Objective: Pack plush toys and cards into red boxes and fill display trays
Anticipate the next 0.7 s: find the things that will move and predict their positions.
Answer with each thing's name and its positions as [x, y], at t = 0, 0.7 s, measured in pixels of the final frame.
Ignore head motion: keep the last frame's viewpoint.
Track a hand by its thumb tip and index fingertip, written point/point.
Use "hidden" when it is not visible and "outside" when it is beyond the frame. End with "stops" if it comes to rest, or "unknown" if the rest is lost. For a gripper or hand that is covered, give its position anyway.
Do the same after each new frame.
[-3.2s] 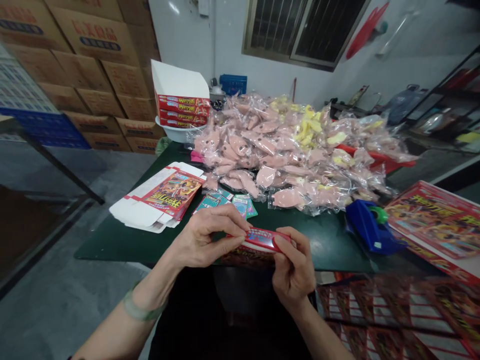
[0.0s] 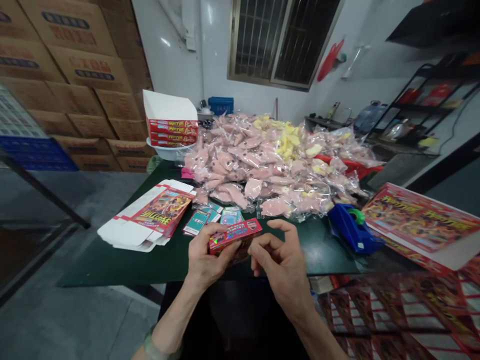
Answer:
right hand: [254, 246]/[269, 229] [246, 243]/[252, 233]

